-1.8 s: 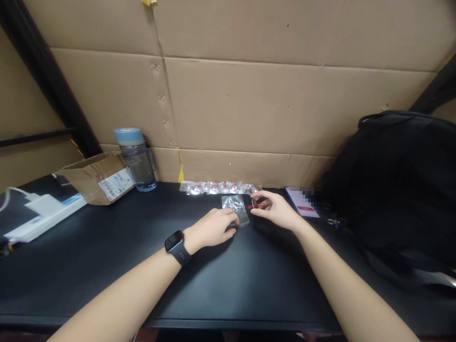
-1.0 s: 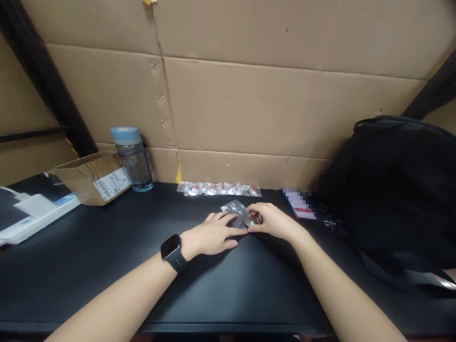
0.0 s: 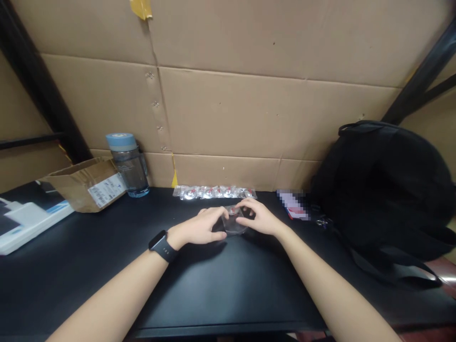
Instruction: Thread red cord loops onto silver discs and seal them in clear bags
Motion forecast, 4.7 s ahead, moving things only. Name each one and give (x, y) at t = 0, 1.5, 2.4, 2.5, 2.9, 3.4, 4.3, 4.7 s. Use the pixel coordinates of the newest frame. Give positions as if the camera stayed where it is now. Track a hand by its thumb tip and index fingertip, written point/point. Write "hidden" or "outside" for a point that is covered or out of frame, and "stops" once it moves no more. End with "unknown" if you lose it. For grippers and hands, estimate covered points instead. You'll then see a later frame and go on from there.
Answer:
silver disc with red cord: (235, 219) (228, 210) (226, 211) (218, 209) (199, 196) (236, 213) (243, 193) (243, 193)
small clear plastic bag: (234, 220) (227, 210) (225, 211) (216, 209) (198, 196) (236, 213) (242, 192) (242, 193)
left hand: (224, 236)/(233, 222) (219, 207)/(215, 203) (216, 211)/(218, 196) (207, 209)/(210, 197) (192, 197)/(194, 196) (231, 215)/(232, 214) (224, 220)/(230, 221) (225, 225)/(231, 224)
right hand: (238, 218)/(234, 210) (232, 219)/(228, 212) (243, 214)/(238, 200) (243, 214)/(238, 205) (242, 216)/(237, 213) (237, 221)/(235, 207) (245, 197)/(241, 190) (245, 198)/(241, 191)

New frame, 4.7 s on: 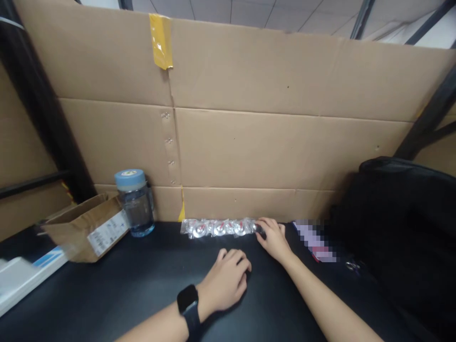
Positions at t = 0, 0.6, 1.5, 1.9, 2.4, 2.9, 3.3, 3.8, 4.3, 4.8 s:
silver disc with red cord: (257, 228) (277, 252) stops
small clear plastic bag: (256, 227) (278, 254) stops
silver disc with red cord: hidden hidden hidden hidden (245, 269) (243, 296) stops
small clear plastic bag: hidden hidden hidden hidden (255, 319) (251, 305) (181, 237) (163, 234) (163, 237) (163, 241)
left hand: (243, 275)/(251, 273) (210, 264)/(208, 245) (205, 251)/(205, 229) (207, 261)/(213, 244) (233, 291)/(235, 255) (237, 269)/(233, 256) (176, 234)/(180, 224) (169, 231)/(174, 225) (183, 231)/(182, 227) (236, 266)/(234, 240)
right hand: (260, 233)/(254, 224) (263, 263)/(262, 245) (256, 259)/(258, 241) (240, 267)/(235, 253) (250, 255)/(245, 255) (257, 246)/(248, 240) (257, 243)/(255, 235) (262, 238)/(253, 223) (258, 240)/(252, 228) (246, 246)/(240, 240)

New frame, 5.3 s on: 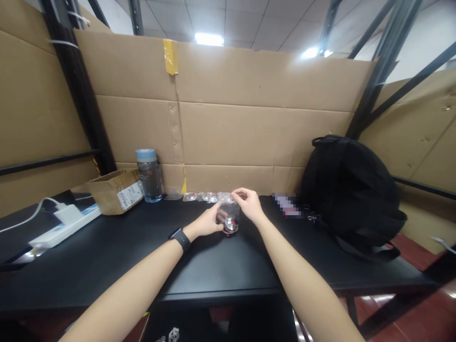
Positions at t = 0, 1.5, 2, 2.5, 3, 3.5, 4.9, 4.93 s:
silver disc with red cord: (252, 198) (252, 198) (252, 198) (252, 198) (252, 198) (242, 201) (233, 224) (233, 226)
small clear plastic bag: (252, 198) (252, 198) (252, 198) (252, 198) (252, 198) (241, 201) (233, 211) (233, 212)
silver disc with red cord: (230, 224) (242, 227) stops
small clear plastic bag: (229, 211) (223, 202) (221, 195) (171, 190) stops
left hand: (224, 229)/(229, 204) (215, 204)/(217, 190) (213, 204)/(221, 204) (176, 202)/(181, 194) (180, 201)/(182, 196) (206, 196)/(210, 194) (228, 216)/(228, 213) (228, 215)/(228, 213)
right hand: (232, 194)/(232, 196) (227, 207)/(224, 195) (228, 202)/(228, 189) (255, 206)/(251, 196) (254, 203)/(250, 199) (239, 201)/(238, 193) (233, 198)/(233, 199) (233, 198)/(233, 199)

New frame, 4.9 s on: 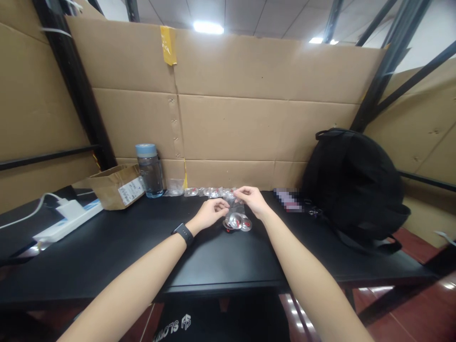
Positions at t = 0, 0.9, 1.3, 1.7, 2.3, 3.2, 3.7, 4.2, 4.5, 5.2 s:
silver disc with red cord: (234, 220) (243, 235) stops
small clear plastic bag: (234, 206) (231, 200) (229, 195) (228, 195) (173, 185) stops
silver disc with red cord: hidden hidden hidden hidden hidden (234, 193) (230, 194) (226, 196) (234, 207) (233, 223)
small clear plastic bag: hidden hidden hidden hidden hidden (234, 193) (230, 194) (226, 203) (234, 204) (230, 200)
left hand: (229, 210)/(229, 208) (227, 208)/(229, 195) (221, 196)/(223, 187) (224, 207)/(232, 204) (170, 194)/(177, 189) (193, 199)/(198, 194) (195, 200)/(200, 194) (229, 212)/(228, 196) (232, 217)/(232, 211) (225, 201)/(227, 201)
right hand: (234, 192)/(235, 194) (237, 191)/(241, 184) (232, 202)/(232, 184) (232, 199)/(230, 184) (236, 196)/(235, 187) (241, 200)/(236, 188) (235, 199)/(228, 193) (229, 198)/(227, 198) (237, 202)/(237, 202) (235, 192)/(233, 186)

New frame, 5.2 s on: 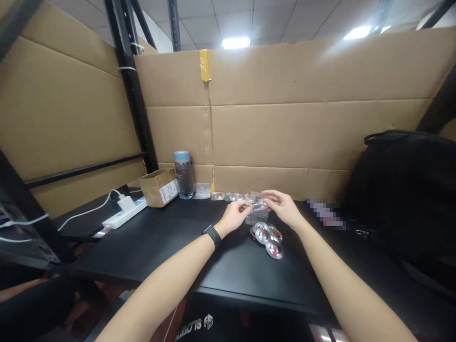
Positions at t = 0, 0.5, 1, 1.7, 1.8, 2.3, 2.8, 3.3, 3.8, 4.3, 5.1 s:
small clear plastic bag: (257, 209) (257, 204) (251, 206) (252, 202) (250, 201) (200, 189) (203, 191) stops
silver disc with red cord: hidden hidden hidden hidden hidden (265, 202) (265, 202) (265, 204) (276, 205) (263, 204) (262, 214)
small clear plastic bag: hidden hidden hidden hidden hidden (264, 202) (264, 202) (265, 204) (277, 207) (265, 211) (262, 216)
left hand: (252, 209)/(253, 209) (251, 212)/(253, 208) (249, 212)/(249, 189) (247, 210)/(253, 211) (244, 207)/(249, 208) (198, 195)/(201, 194) (208, 201)/(206, 195) (231, 209)/(235, 199) (235, 210)/(239, 202) (262, 214)/(262, 207) (260, 211)/(263, 211)
right hand: (263, 201)/(260, 194) (265, 196)/(268, 190) (259, 206)/(258, 202) (258, 209)/(255, 198) (258, 206)/(256, 199) (272, 206)/(268, 204) (268, 211)/(263, 200) (268, 211)/(265, 202) (282, 200)/(276, 200) (268, 198)/(263, 199) (266, 203)/(261, 206)

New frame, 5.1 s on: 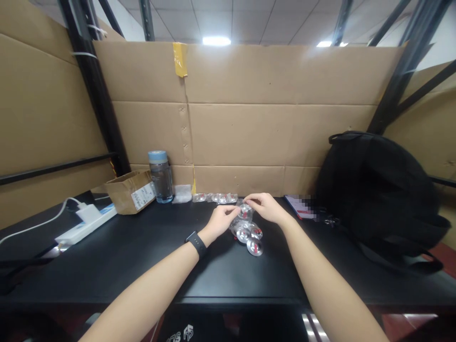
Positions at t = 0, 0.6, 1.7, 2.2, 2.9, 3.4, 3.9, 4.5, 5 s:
silver disc with red cord: (244, 212) (245, 228) (245, 228) (245, 228) (245, 228) hidden hidden hidden hidden
small clear plastic bag: (243, 214) (239, 205) (186, 181) (183, 193) stops
silver disc with red cord: hidden hidden (220, 197) (231, 198) (260, 204) (242, 206) (239, 214) (241, 224) (243, 234)
small clear plastic bag: hidden hidden (220, 197) (231, 198) (259, 205) (240, 209) (240, 215) (239, 210) (240, 202)
left hand: (241, 209)/(244, 209) (237, 206)/(239, 203) (189, 189)/(190, 190) (190, 197)/(188, 199) (201, 194)/(203, 193) (235, 218)/(237, 203) (244, 229)/(242, 211) (236, 210)/(238, 211) (231, 203)/(228, 198)
right hand: (247, 201)/(242, 204) (246, 195)/(245, 188) (216, 188)/(217, 178) (235, 203)/(229, 194) (264, 208)/(260, 204) (244, 212)/(243, 206) (244, 206)/(243, 210) (241, 218)/(239, 198) (245, 202)/(251, 192)

